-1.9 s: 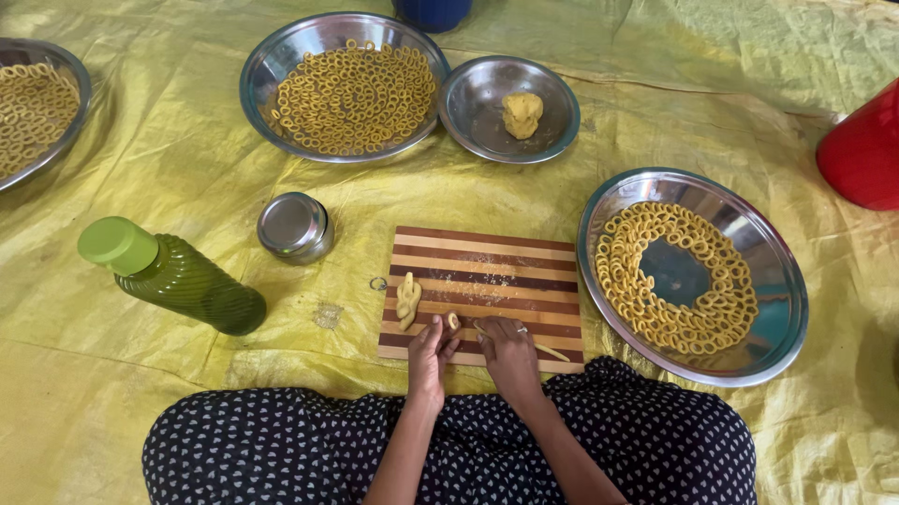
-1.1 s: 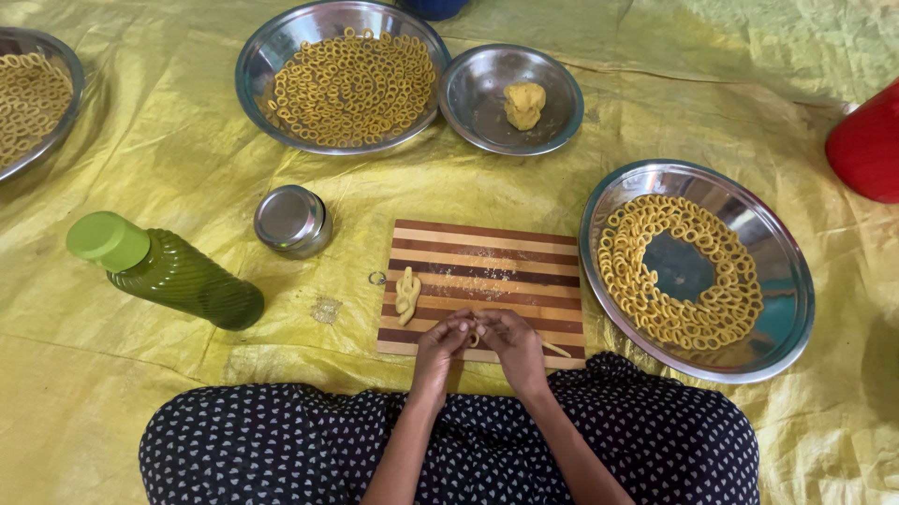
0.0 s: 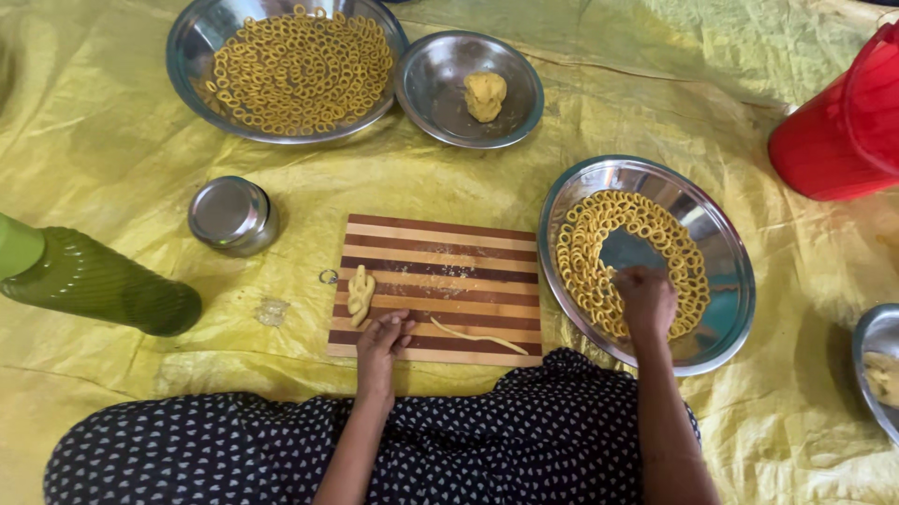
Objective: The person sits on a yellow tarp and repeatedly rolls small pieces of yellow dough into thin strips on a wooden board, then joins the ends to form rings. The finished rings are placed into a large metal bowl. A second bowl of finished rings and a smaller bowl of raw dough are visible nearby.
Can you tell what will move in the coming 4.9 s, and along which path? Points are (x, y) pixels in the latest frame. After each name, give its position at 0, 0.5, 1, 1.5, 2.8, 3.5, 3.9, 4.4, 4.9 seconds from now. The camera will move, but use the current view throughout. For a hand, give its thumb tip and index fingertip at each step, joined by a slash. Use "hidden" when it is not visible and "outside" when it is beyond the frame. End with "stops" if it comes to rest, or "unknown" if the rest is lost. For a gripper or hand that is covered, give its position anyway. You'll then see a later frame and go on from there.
thin yellow dough strip: (478, 337) (478, 337) (478, 337) (468, 335) (469, 325) (478, 309) (486, 347) (480, 304) (475, 342)
left hand: (397, 317)/(406, 314) (400, 318)/(408, 316) (399, 316)/(407, 315) (401, 315)/(409, 315) (433, 324)/(415, 301) (481, 260)/(448, 223) (485, 321)/(452, 281) (477, 254)/(442, 219) (464, 315)/(426, 278)
right hand: (619, 281)/(623, 275) (621, 286)/(624, 278) (625, 284)/(626, 277) (485, 342)/(484, 325) (501, 327)/(498, 323) (506, 319)/(509, 318) (510, 323)/(508, 322) (509, 318)/(514, 317) (510, 315)/(513, 314)

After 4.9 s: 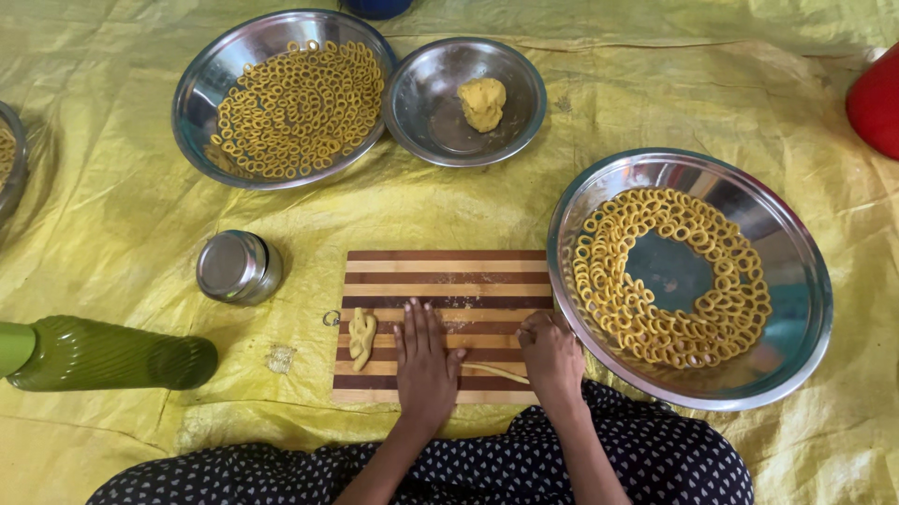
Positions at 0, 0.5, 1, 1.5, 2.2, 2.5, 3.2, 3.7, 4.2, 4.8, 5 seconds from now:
thin yellow dough strip: (482, 368) (471, 301) (448, 352) (399, 432) (381, 435) (366, 454) (331, 470) (306, 492) (305, 495) outside outside
small yellow dough ring: hidden hidden hidden hidden hidden (434, 365) (433, 366) (439, 368) (438, 375) (411, 368) (412, 368)
left hand: (467, 340)/(427, 302) (457, 256)/(419, 219) (431, 333)/(401, 299) (405, 363)/(407, 349) (449, 393)/(452, 388) (432, 373)/(438, 366) (430, 379)/(435, 371) (427, 378)/(433, 375) (429, 391)/(429, 381) (406, 363)/(416, 371) (408, 366)/(417, 374)
right hand: (523, 333)/(527, 331) (522, 330)/(528, 329) (491, 338)/(489, 326) (453, 377)/(457, 369) (475, 369)/(473, 356) (451, 383)/(451, 371) (448, 380)/(450, 367) (451, 381)/(451, 368) (463, 375)/(457, 363) (452, 371)/(443, 356) (450, 372)/(442, 357)

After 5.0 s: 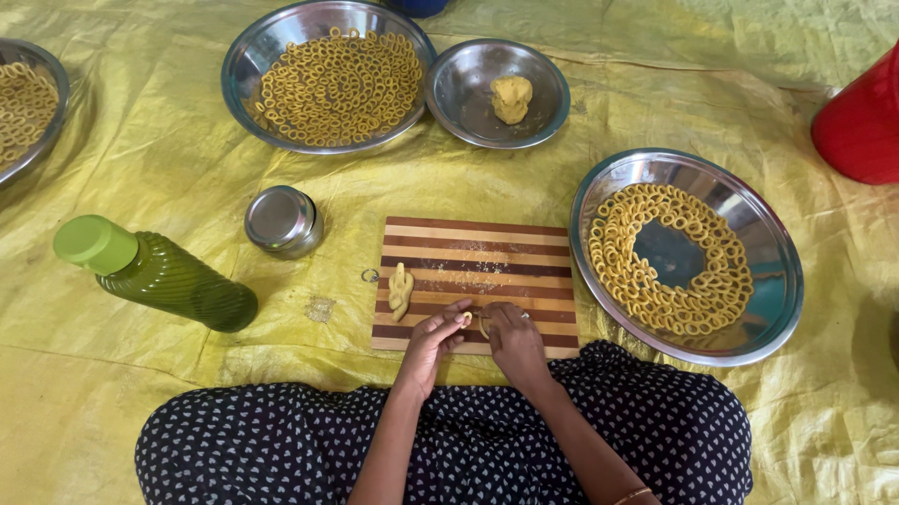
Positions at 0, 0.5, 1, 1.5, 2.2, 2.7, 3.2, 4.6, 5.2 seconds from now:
small yellow dough ring: (465, 318) (462, 311) (461, 316) (478, 326) (478, 328) (477, 326) (478, 329) (475, 335) (475, 325)
left hand: (463, 316)/(469, 325) (466, 322)/(467, 317) (457, 313)/(466, 320) (476, 331)/(482, 331) (480, 340)/(481, 338) (473, 329)/(476, 323) (476, 331)/(477, 328) (473, 333)/(478, 330) (467, 324)/(472, 325)

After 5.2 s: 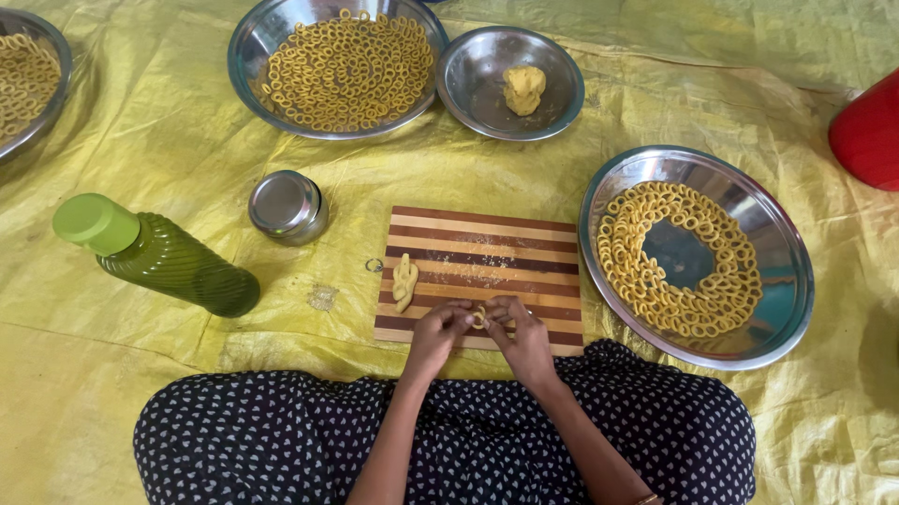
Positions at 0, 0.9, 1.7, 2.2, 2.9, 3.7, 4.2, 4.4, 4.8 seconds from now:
thin yellow dough strip: (511, 330) (511, 330) (511, 330) (511, 330) (511, 330) (511, 330) (497, 334) (492, 334) (484, 306)
small yellow dough ring: (479, 320) (478, 321) (474, 321) (477, 317) (670, 272) hidden hidden hidden hidden
left hand: (472, 319)/(476, 320) (468, 318)/(472, 313) (469, 322)/(469, 316) (477, 325)/(475, 318) (460, 310)/(460, 304) (457, 309)/(459, 304) (448, 310)/(455, 303) (446, 309)/(452, 300) (433, 296)/(435, 285)
right hand: (492, 324)/(494, 306) (489, 324)/(492, 306) (486, 320)/(491, 304) (486, 325)/(489, 304) (677, 273)/(678, 266) (678, 264)/(669, 253) (505, 343)/(501, 326) (511, 336)/(510, 327) (499, 318)/(502, 307)

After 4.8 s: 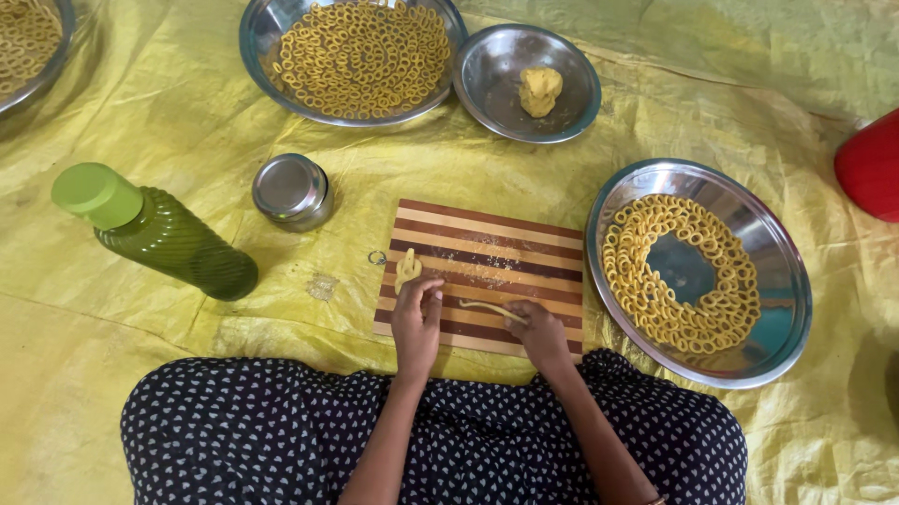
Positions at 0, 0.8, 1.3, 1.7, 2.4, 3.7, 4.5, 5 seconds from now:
thin yellow dough strip: (494, 309) (537, 294) (545, 309) (541, 302) (497, 317) (500, 277) (507, 292) (515, 301)
left hand: (441, 292)/(444, 282) (515, 268)/(484, 234) (528, 305)/(501, 260) (522, 274)/(477, 243) (536, 354)/(509, 313) (544, 247)/(507, 213) (551, 295)/(524, 253) (560, 312)/(534, 268)
right hand: (505, 318)/(508, 308) (531, 298)/(527, 294) (547, 291)/(541, 279) (552, 289)/(550, 275) (551, 282)/(550, 271) (574, 270)/(576, 259) stops

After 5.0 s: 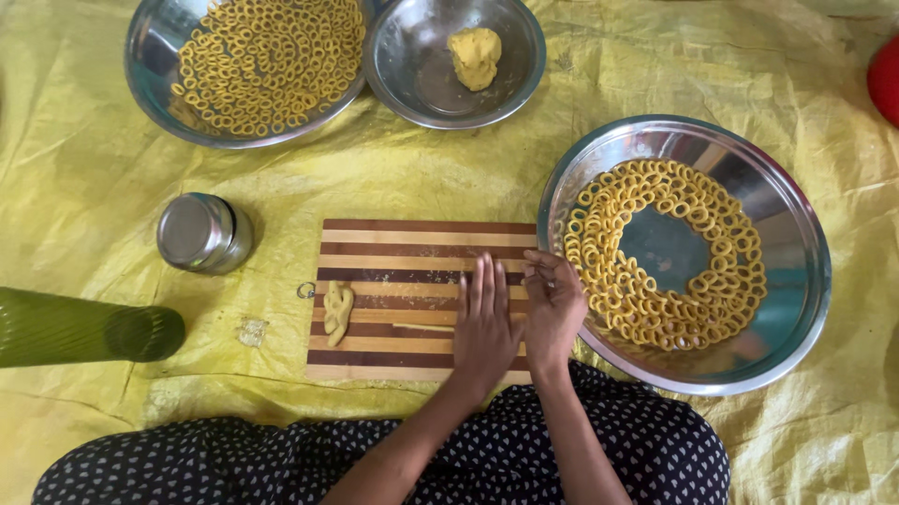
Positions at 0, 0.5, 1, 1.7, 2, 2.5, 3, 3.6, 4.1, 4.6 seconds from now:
thin yellow dough strip: (445, 330) (431, 340) (436, 305) (412, 323) (424, 290) (449, 342) (449, 287) (407, 329) (418, 301) (435, 350)
left hand: (532, 314)/(497, 265) (512, 348)/(475, 298) (516, 267)/(480, 218) (494, 302)/(450, 260) (496, 232)/(456, 189) (466, 351)/(437, 296) (461, 225)/(425, 186) (490, 327)/(460, 275) (498, 253)/(456, 207) (518, 352)/(486, 299)

